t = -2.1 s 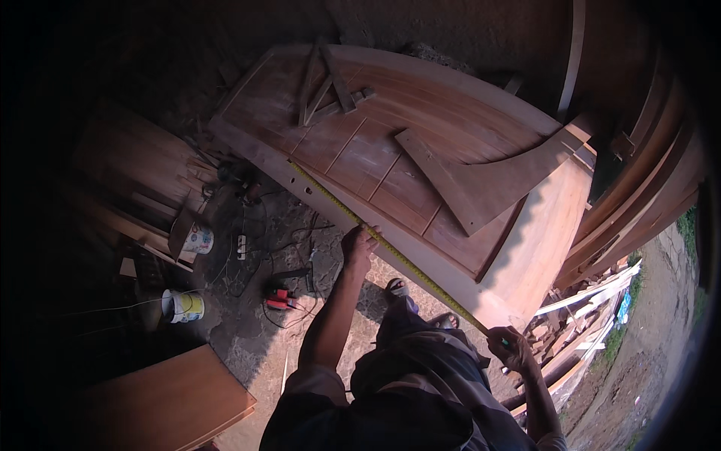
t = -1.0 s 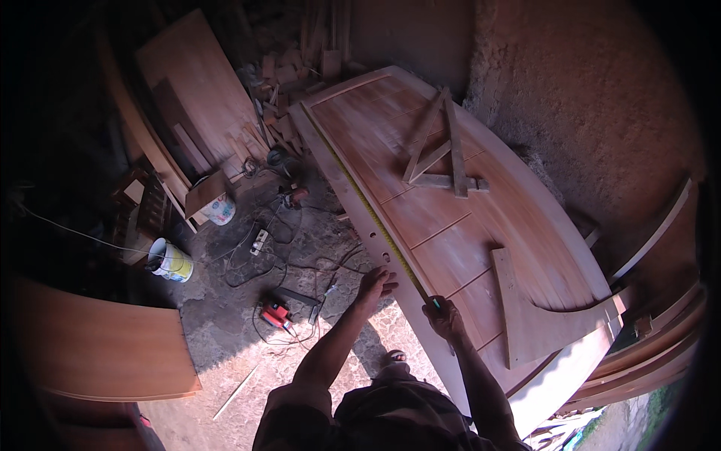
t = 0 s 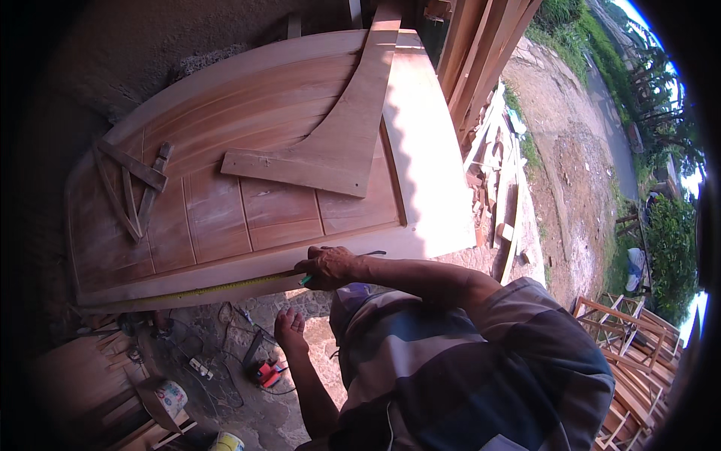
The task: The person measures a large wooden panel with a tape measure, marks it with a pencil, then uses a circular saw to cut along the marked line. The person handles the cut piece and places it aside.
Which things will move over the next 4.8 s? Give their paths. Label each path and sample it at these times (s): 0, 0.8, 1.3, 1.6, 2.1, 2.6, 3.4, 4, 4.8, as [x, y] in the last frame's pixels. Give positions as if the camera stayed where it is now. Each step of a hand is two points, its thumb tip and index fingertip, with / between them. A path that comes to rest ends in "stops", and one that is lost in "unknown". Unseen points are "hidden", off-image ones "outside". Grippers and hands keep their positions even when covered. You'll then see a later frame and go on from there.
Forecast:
orange and black tape measure: [312, 268] [498, 222] [498, 223] [499, 243] [447, 275] [393, 294] [400, 295] [416, 273] [442, 269]
green pencil: [305, 280] [485, 230] [483, 228] [487, 240] [434, 281] [376, 304] [372, 295] [367, 283] [479, 228]
left hand: [280, 314]/[281, 309] [365, 280]/[360, 275] [380, 269]/[377, 263] [352, 266]/[356, 255] [244, 311]/[250, 306] [230, 312]/[235, 312] [341, 302]/[348, 295] [371, 278]/[377, 270] [434, 250]/[424, 258]
right hand: [311, 287]/[296, 270] [485, 235]/[470, 222] [482, 234]/[469, 222] [487, 253]/[474, 246] [440, 293]/[422, 285] [388, 313]/[374, 301] [388, 300]/[386, 299] [379, 289]/[373, 280] [468, 231]/[464, 238]

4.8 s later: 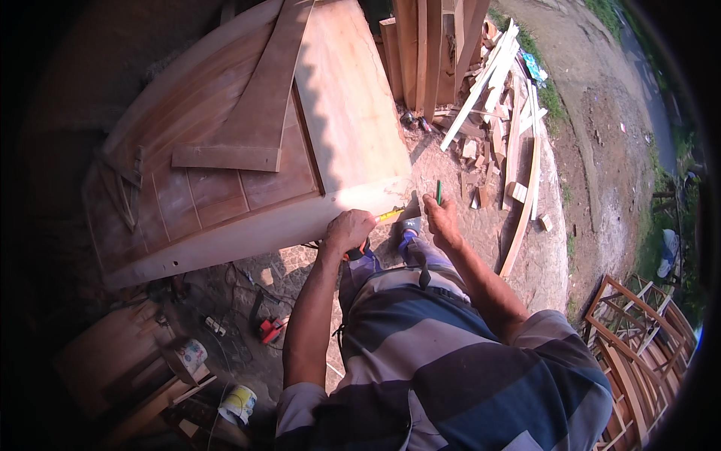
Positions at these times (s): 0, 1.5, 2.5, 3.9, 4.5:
orange and black tape measure: [356, 247] [339, 261] hidden [187, 210] [187, 210]
green pencil: [439, 193] [361, 148] [291, 128] [407, 230] [409, 233]
curved wooden square template: [252, 133] [252, 133] [252, 120] [358, 189] [364, 191]
left hand: [375, 219]/[368, 227] [341, 252]/[349, 245] [200, 185]/[185, 179] [329, 257]/[327, 216] [345, 167]/[318, 138]
right hand: [424, 196]/[420, 205] [348, 156]/[348, 164] [283, 140]/[293, 131] [392, 228]/[391, 219] [394, 230]/[388, 224]

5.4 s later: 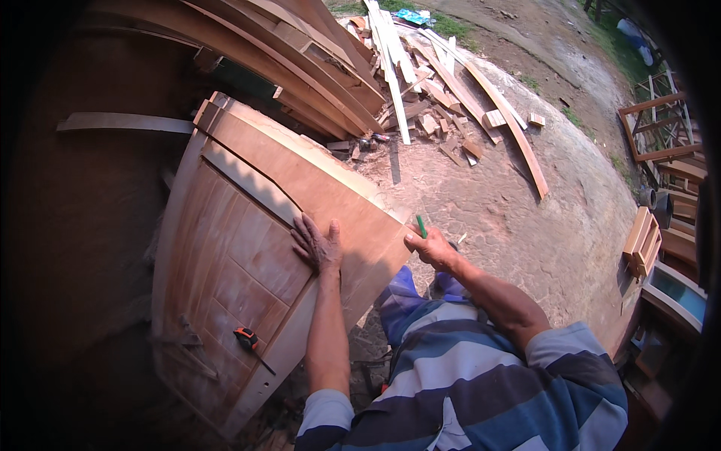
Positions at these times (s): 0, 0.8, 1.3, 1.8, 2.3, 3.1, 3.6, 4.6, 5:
green pencil: [421, 227] [421, 225] [427, 203] [290, 115] [220, 97] hidden hidden [238, 116] hidden
curved wooden square template: [355, 225] [354, 227] [347, 218] [323, 199] [312, 190] [314, 191] [341, 214] [313, 196] [303, 177]
right hand: [406, 236]/[401, 235] [407, 236]/[410, 244] [421, 206]/[425, 208] [275, 119]/[283, 121] [229, 96]/[225, 95] [229, 101]/[237, 103] [453, 255]/[458, 254] [243, 117]/[243, 115] [201, 113]/[203, 107]

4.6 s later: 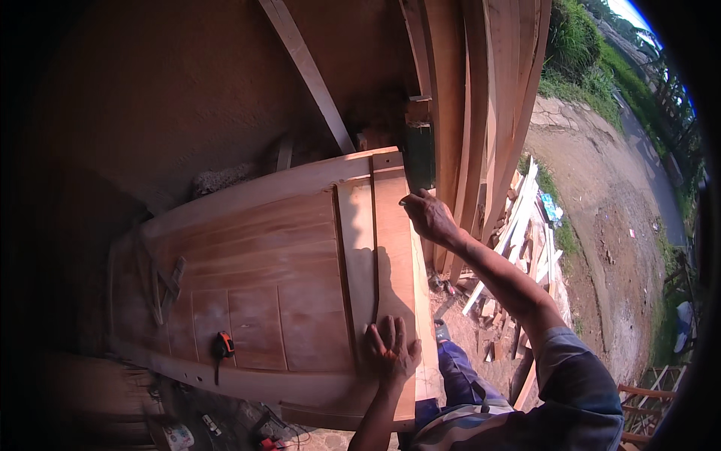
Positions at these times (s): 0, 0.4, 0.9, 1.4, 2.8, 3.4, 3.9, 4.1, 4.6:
green pencil: [403, 202] hidden hidden hidden [386, 142] [362, 133] hidden hidden hidden
curved wooden square template: [397, 327] [399, 307] [405, 304] [403, 300] [399, 297] [406, 299] [406, 296] [407, 296] [406, 303]
narrow wooden plank: [373, 140] [365, 142] [365, 150] [363, 114] [370, 139] [370, 152] [371, 144] stops
left hand: [417, 344]/[399, 321] [420, 346]/[403, 328] [417, 349]/[401, 331] [423, 346]/[396, 327] [420, 341]/[401, 326] [417, 349]/[398, 329] [422, 345]/[404, 327] [423, 344]/[404, 329] [420, 349]/[401, 337]
right hand: [407, 208]/[407, 204] [364, 139]/[370, 134] [363, 142]/[366, 136] [354, 60]/[358, 58] [389, 146]/[381, 137] [357, 148]/[363, 140] [378, 136]/[380, 139] [371, 133]/[373, 136] [371, 132]/[376, 134]

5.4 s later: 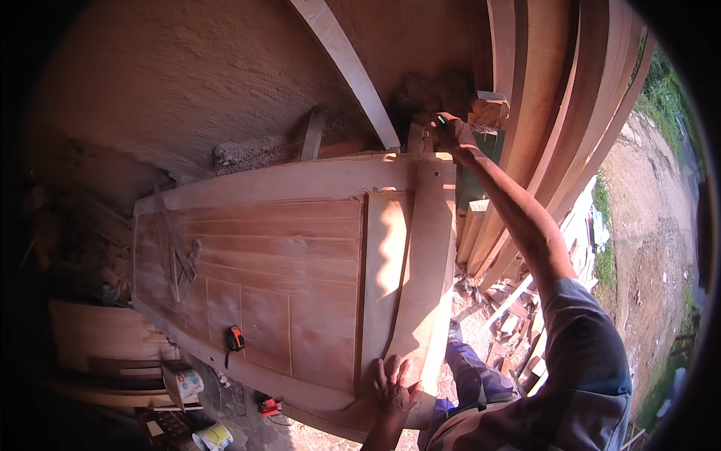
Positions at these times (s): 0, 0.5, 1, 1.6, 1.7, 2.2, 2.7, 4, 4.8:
green pencil: [440, 122] [461, 399] [410, 418] [405, 424] [409, 422] [399, 418] hidden hidden hidden
curved wooden square template: [415, 338] [394, 387] [383, 406] [377, 402] [381, 399] [371, 395] [366, 400] [348, 414] [348, 414]
left hand: [422, 380]/[407, 363] [417, 364]/[406, 344] [391, 365]/[367, 335] [348, 413]/[357, 396] [348, 413]/[358, 394] [341, 410]/[350, 391] [357, 418]/[357, 395] outside [235, 400]/[234, 398]
right hand: [432, 126]/[435, 121] [451, 400]/[454, 397] [396, 422]/[397, 420] [394, 421]/[394, 418] [398, 420]/[397, 418] [389, 414]/[387, 418] [436, 440]/[441, 423] [337, 424]/[330, 419] [217, 379]/[219, 375]

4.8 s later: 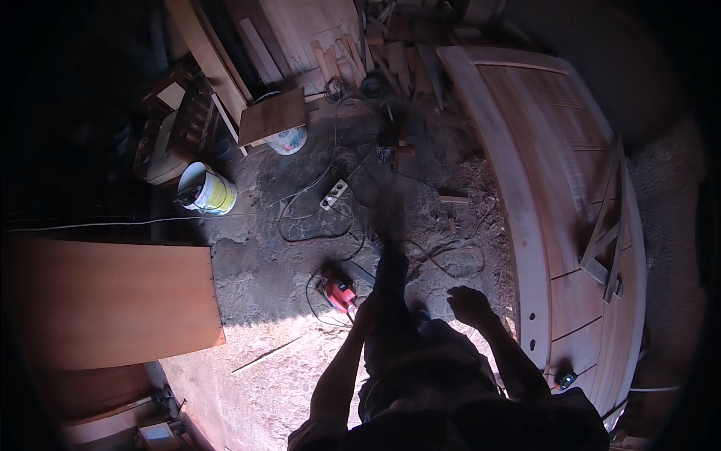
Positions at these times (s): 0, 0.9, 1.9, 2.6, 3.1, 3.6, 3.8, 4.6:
circular saw: [392, 144] [389, 137] [384, 135] [498, 421] outside outside outside outside
left hand: [386, 302]/[378, 288] [381, 227]/[378, 227] [376, 269]/[367, 260] [305, 322]/[299, 314] [424, 349]/[428, 335] outside/[525, 445] outside outside
right hand: [450, 301]/[451, 296] [392, 183]/[393, 179] [389, 167]/[379, 147] [435, 403]/[475, 368] outside outside outside outside

